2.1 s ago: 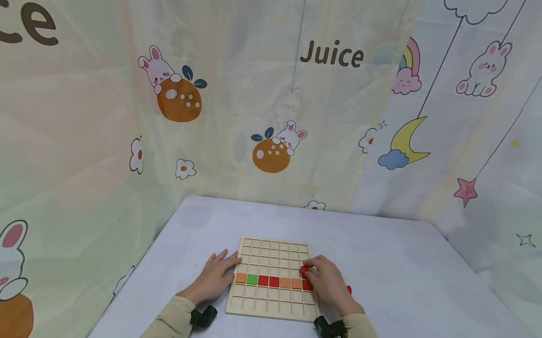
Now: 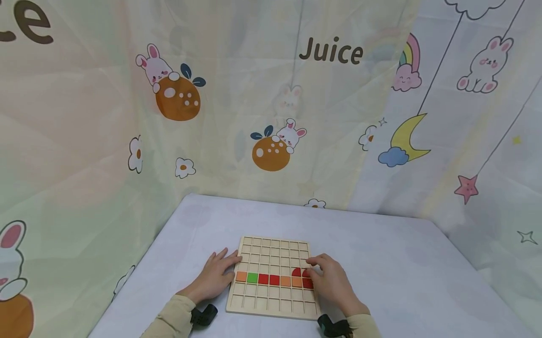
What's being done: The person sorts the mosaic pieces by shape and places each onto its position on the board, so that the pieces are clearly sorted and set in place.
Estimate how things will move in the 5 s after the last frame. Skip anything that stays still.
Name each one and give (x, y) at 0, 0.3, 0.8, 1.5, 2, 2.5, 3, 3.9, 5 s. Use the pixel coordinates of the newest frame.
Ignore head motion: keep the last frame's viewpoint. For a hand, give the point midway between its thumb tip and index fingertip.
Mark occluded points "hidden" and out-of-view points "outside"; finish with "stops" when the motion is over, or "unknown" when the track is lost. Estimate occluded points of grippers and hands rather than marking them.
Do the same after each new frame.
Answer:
red quarter-circle mosaic piece: hidden hidden (330, 285) (329, 285) (325, 280) (324, 276) (319, 272) (303, 268) (287, 269)
right hand: (309, 268) (320, 270) (333, 275) (333, 283) (328, 282) (328, 279) (322, 274) (304, 271) (287, 272)

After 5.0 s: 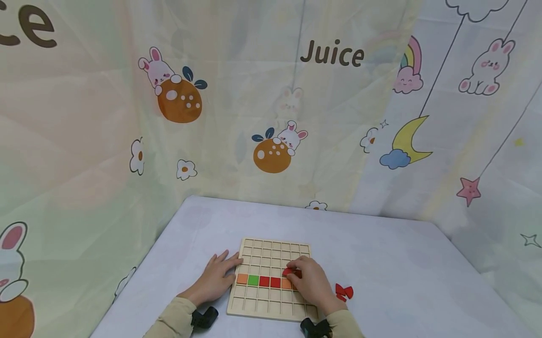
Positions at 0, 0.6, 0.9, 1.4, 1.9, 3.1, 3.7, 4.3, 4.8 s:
red quarter-circle mosaic piece: (339, 289) (339, 289) (339, 289) hidden hidden (339, 288) (335, 283) (331, 280) (321, 272)
right hand: (288, 274) (287, 275) (292, 272) (314, 273) (334, 276) (345, 292) (342, 286) (335, 285) (323, 274)

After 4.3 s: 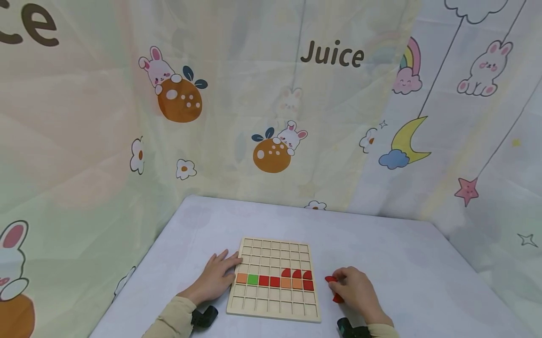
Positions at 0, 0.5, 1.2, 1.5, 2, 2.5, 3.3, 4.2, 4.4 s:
red quarter-circle mosaic piece: (330, 279) (320, 271) (308, 267) (299, 265) (287, 266) (279, 269) (276, 271) stops
right hand: (334, 284) (322, 273) (310, 269) (300, 267) (288, 269) (281, 270) (277, 273) (288, 272) (293, 273)

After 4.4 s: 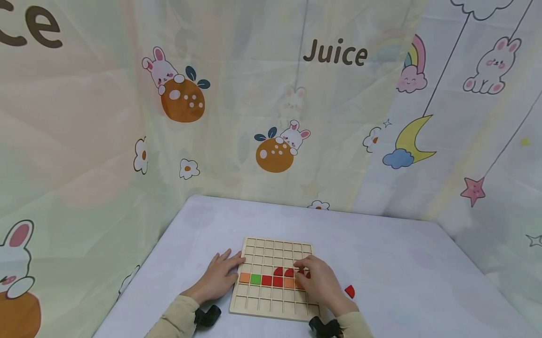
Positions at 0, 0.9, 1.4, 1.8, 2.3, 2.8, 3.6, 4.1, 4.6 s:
red quarter-circle mosaic piece: (350, 291) (350, 291) (350, 291) (350, 291) (350, 290) (348, 286) (346, 283) (336, 273) (318, 267)
right hand: (296, 273) (334, 272) (351, 279) (355, 286) (356, 293) (355, 291) (349, 289) (339, 278) (319, 271)

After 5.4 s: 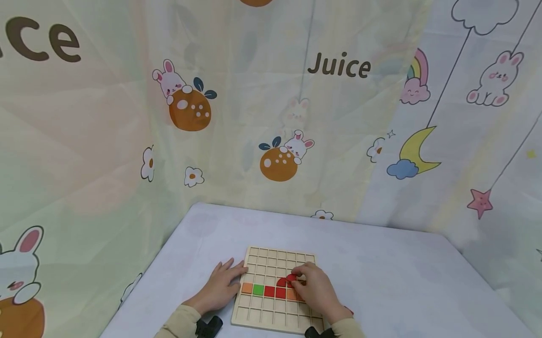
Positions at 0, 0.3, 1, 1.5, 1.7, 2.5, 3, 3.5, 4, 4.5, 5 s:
red quarter-circle mosaic piece: (292, 278) (285, 278) (274, 279) (271, 280) stops
right hand: (293, 282) (286, 282) (276, 282) (272, 281) (272, 281) (278, 281) (293, 282) (311, 283) (332, 289) (350, 292) (348, 307)

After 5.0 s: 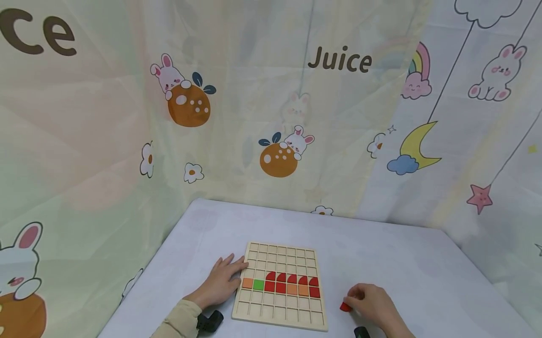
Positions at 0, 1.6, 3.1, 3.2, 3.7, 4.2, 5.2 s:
red quarter-circle mosaic piece: (346, 307) (342, 296) (334, 285) (332, 283) (323, 278) (307, 274) (276, 274)
right hand: (348, 302) (343, 301) (337, 290) (335, 289) (327, 282) (309, 277) (277, 277)

